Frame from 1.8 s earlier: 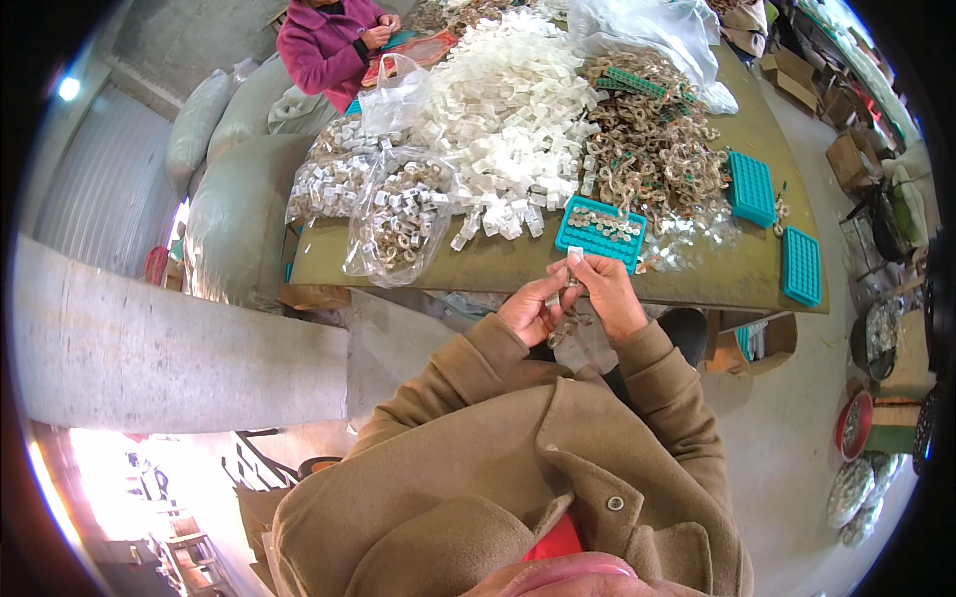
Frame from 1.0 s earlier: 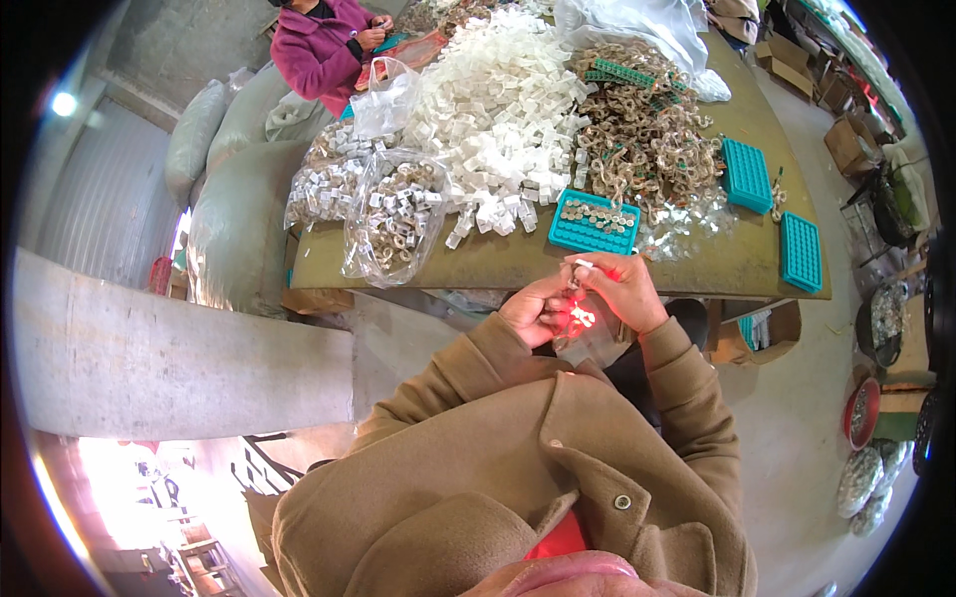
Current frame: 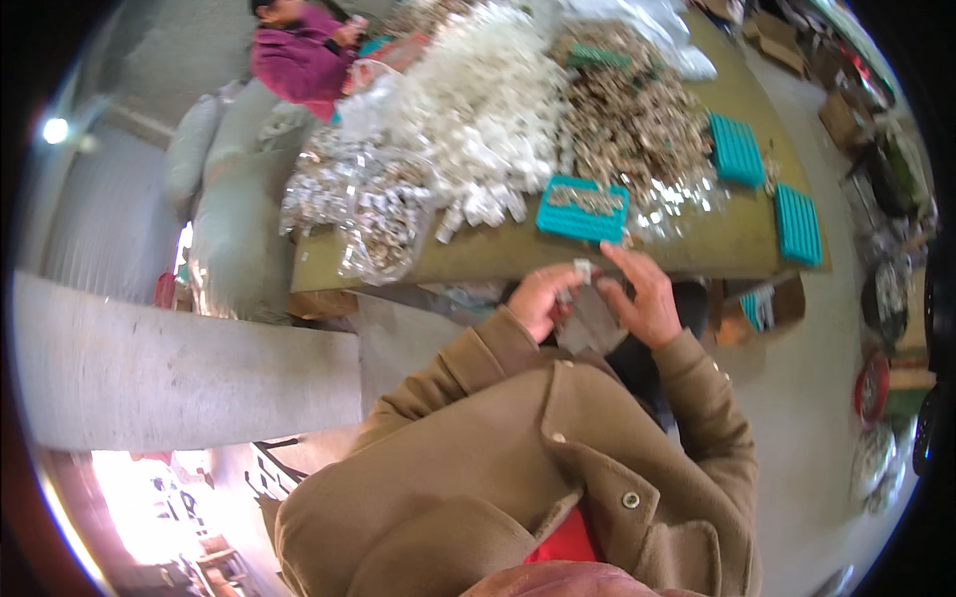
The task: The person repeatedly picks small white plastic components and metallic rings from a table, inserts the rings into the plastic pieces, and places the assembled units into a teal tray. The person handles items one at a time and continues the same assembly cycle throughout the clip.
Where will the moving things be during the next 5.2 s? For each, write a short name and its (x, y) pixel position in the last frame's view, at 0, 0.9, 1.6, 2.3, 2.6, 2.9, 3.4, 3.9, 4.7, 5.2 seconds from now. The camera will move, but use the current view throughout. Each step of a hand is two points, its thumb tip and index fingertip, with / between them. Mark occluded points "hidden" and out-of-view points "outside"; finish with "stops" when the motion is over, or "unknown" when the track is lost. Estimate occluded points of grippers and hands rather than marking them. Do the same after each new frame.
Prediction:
white battery case with LED wire: (581, 270) (592, 279) (611, 273) (601, 270) (595, 269) (587, 272) (579, 276) (435, 190) hidden hidden
white battery case with LED wire: hidden (573, 320) (585, 300) (581, 303) (575, 301) (564, 299) hidden hidden hidden hidden
coiled LED wire with green circuit board: hidden hidden hidden hidden hidden hidden hidden hidden (608, 146) (577, 142)
left hand: (579, 270)/(592, 270) (590, 279)/(602, 284) (599, 265)/(614, 279) (586, 260)/(602, 274) (587, 262)/(597, 274) (584, 263)/(586, 275) (579, 270)/(585, 278) (436, 190)/(441, 189) (515, 212)/(529, 208) (507, 197)/(521, 185)
right hand: (609, 282)/(608, 250) (663, 266)/(677, 247) (654, 265)/(652, 260) (616, 267)/(613, 260) (605, 273)/(604, 266) (600, 275)/(598, 271) (594, 278)/(591, 272) (622, 148)/(620, 148) (598, 133)/(607, 137) (568, 128)/(568, 118)

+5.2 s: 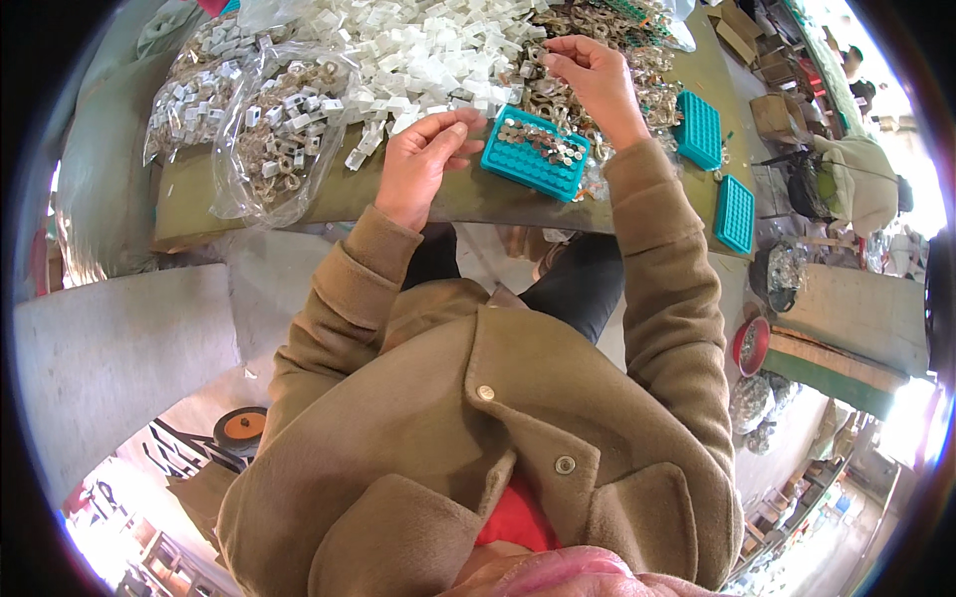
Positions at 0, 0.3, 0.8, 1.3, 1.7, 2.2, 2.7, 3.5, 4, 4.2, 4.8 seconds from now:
coiled LED wire with green circuit board: (548, 75) (525, 90) (464, 101) (450, 109) (485, 87) (492, 172) (499, 220) (487, 201) (484, 218) (480, 219) (481, 237)
small wire coil: hidden hidden (465, 136) (452, 145) (461, 162) stops
left hand: (458, 125)/(475, 112) (455, 118)/(472, 101) (461, 117)/(447, 84) (439, 112)/(418, 94) (459, 135)/(432, 95) (444, 134)/(455, 115) (503, 207)/(503, 205) (489, 194)/(490, 197) (470, 217)/(472, 213) (397, 172)/(397, 155) (383, 153)/(369, 154)
right hand: (545, 57)/(545, 45) (523, 76)/(521, 52) (487, 79)/(475, 72) (462, 98)/(459, 89) (491, 74)/(492, 66) (519, 146)/(517, 136) (512, 191)/(520, 184) (498, 190)/(500, 188) (499, 194)/(502, 194) (497, 196)/(503, 199) (472, 211)/(478, 213)

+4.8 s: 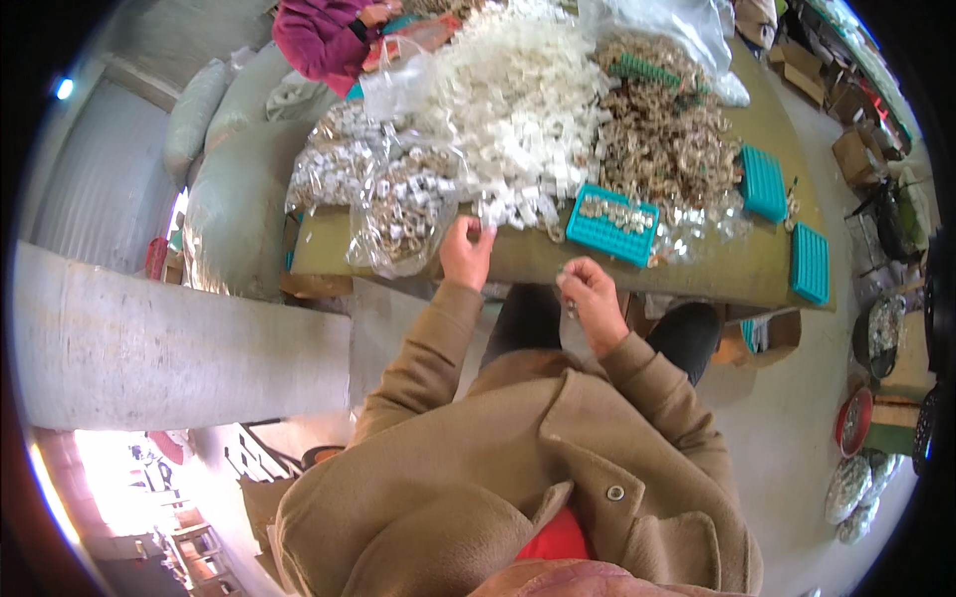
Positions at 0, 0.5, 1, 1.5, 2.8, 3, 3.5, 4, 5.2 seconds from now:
coiled LED wire with green circuit board: (568, 298) (567, 297) (564, 291) (537, 278) (564, 287) (562, 282) (559, 266) (555, 262) (598, 287)
white hinged plastic case: (480, 219) (485, 218) (495, 234) (517, 238) (556, 242) (545, 248) (542, 252) (544, 251) (597, 252)
left hand: (491, 228)/(479, 229) (503, 222)/(497, 220) (497, 240)/(489, 230) (516, 248)/(519, 241) (552, 259)/(558, 247) (547, 255)/(551, 254) (534, 249)/(546, 245) (527, 249)/(544, 248) (592, 266)/(601, 266)
right hand: (559, 276)/(565, 278) (559, 280)/(563, 279) (557, 271)/(561, 271) (540, 248)/(540, 249) (559, 260)/(558, 258) (558, 272)/(561, 254) (565, 269)/(569, 262) (567, 271)/(571, 266) (641, 233)/(641, 225)

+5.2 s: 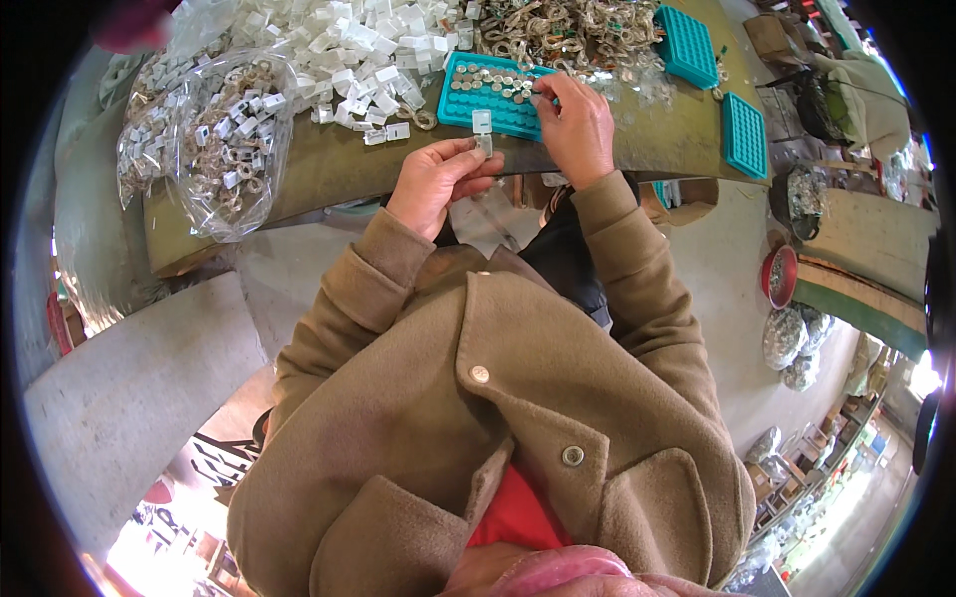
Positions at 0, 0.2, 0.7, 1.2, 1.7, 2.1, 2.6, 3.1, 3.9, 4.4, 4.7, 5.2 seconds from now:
coiled LED wire with green circuit board: (490, 175) (496, 175) (494, 173) (491, 170) (489, 168) (488, 160) hidden hidden (491, 178) (492, 206) (495, 210) (501, 216)
white hinged plastic case: (482, 133) (485, 127) (487, 123) (492, 135) (482, 128) (483, 125) (493, 132) (499, 146) (494, 153) (488, 168) (501, 182) (516, 181)
left hand: (479, 150)/(489, 148) (481, 144)/(491, 141) (483, 139)/(492, 135) (488, 156)/(496, 142) (475, 136)/(485, 141) (477, 138)/(488, 139) (487, 150)/(499, 145) (495, 171)/(498, 148) (471, 165)/(488, 163) (467, 162)/(484, 164) (485, 171)/(501, 182) (514, 183)/(526, 186)
right hand: (537, 101)/(537, 92) (532, 99)/(526, 87) (513, 129)/(519, 119) (505, 157)/(502, 150) (528, 93)/(523, 81) (525, 91)/(520, 87) (512, 141)/(514, 132) (510, 161)/(512, 151) (505, 150)/(480, 154) (502, 179)/(480, 147) (512, 193)/(506, 169) (598, 164)/(609, 141)

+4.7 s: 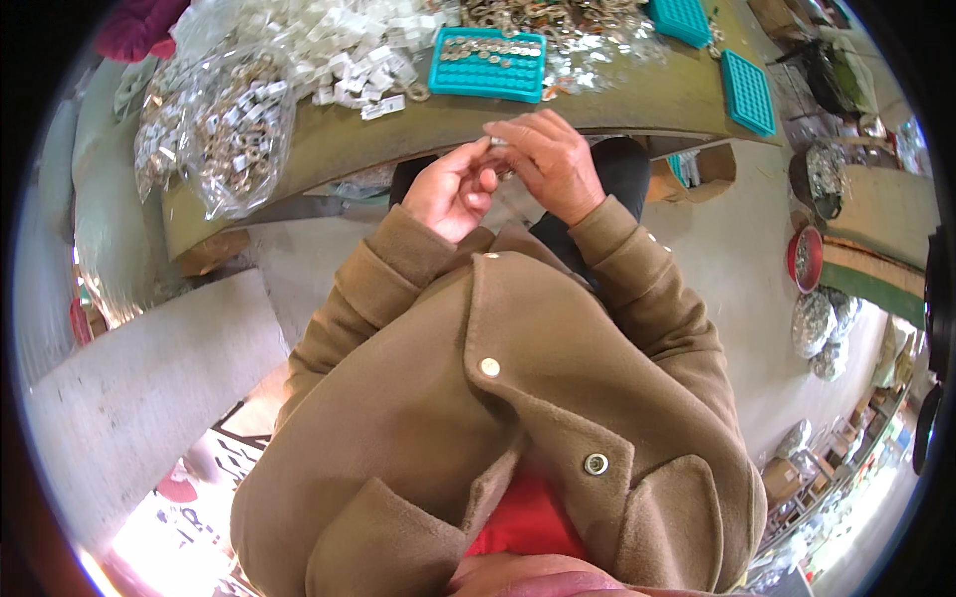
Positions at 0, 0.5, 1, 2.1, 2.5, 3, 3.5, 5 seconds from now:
coiled LED wire with green circuit board: (491, 171) (499, 179) (509, 186) (516, 193) (518, 195) (515, 179) (503, 185) (400, 172)
white hinged plastic case: (494, 143) (511, 143) (520, 147) (537, 156) (534, 155) (528, 134) (516, 137) (401, 122)
left hand: (478, 134)/(496, 145) (508, 145)/(523, 148) (516, 144)/(532, 154) (534, 154)/(548, 160) (531, 154)/(546, 161) (513, 128)/(535, 137) (503, 126)/(518, 140) (391, 115)/(412, 108)
right hand: (506, 152)/(496, 127) (595, 123)/(603, 99) (589, 136)/(599, 105) (599, 123)/(603, 105) (595, 131)/(599, 117) (561, 121)/(553, 118) (534, 139)/(532, 128) (437, 53)/(432, 52)

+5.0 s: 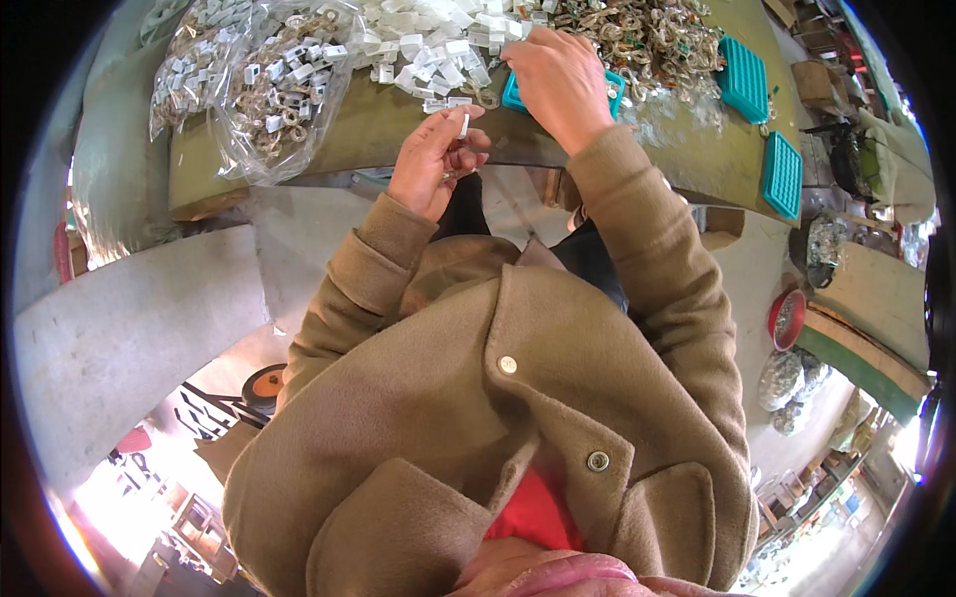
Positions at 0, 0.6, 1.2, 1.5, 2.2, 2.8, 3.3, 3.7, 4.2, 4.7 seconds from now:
coiled LED wire with green circuit board: (450, 176) (424, 147) (482, 204) (492, 212) hidden hidden (464, 218) (481, 220) (490, 208) (496, 209)
white hinged plastic case: (463, 125) (391, 111) hidden hidden hidden hidden hidden (489, 176) hidden hidden
white hinged plastic case: (445, 104) (445, 104) (445, 104) (445, 104) (445, 104) (467, 100) (520, 159) (523, 144) (533, 133) (551, 137)
coiled LED wire with green circuit board: hidden hidden (515, 158) (527, 162) (535, 162) (523, 169) (530, 147) (534, 143) (550, 201) (544, 199)
left hand: (456, 116)/(477, 113) (418, 96)/(429, 88) (504, 153)/(500, 161) (509, 158)/(510, 163) (512, 166)/(513, 164) (463, 121)/(456, 113) (508, 153)/(520, 143) (505, 153)/(518, 142) (514, 150)/(523, 128) (534, 157)/(538, 135)
right hand: (520, 65)/(513, 61) (497, 58)/(496, 51) (531, 160)/(517, 136) (543, 156)/(539, 132) (549, 151)/(551, 148) (520, 158)/(527, 156) (527, 158)/(531, 154) (540, 156)/(540, 152) stops

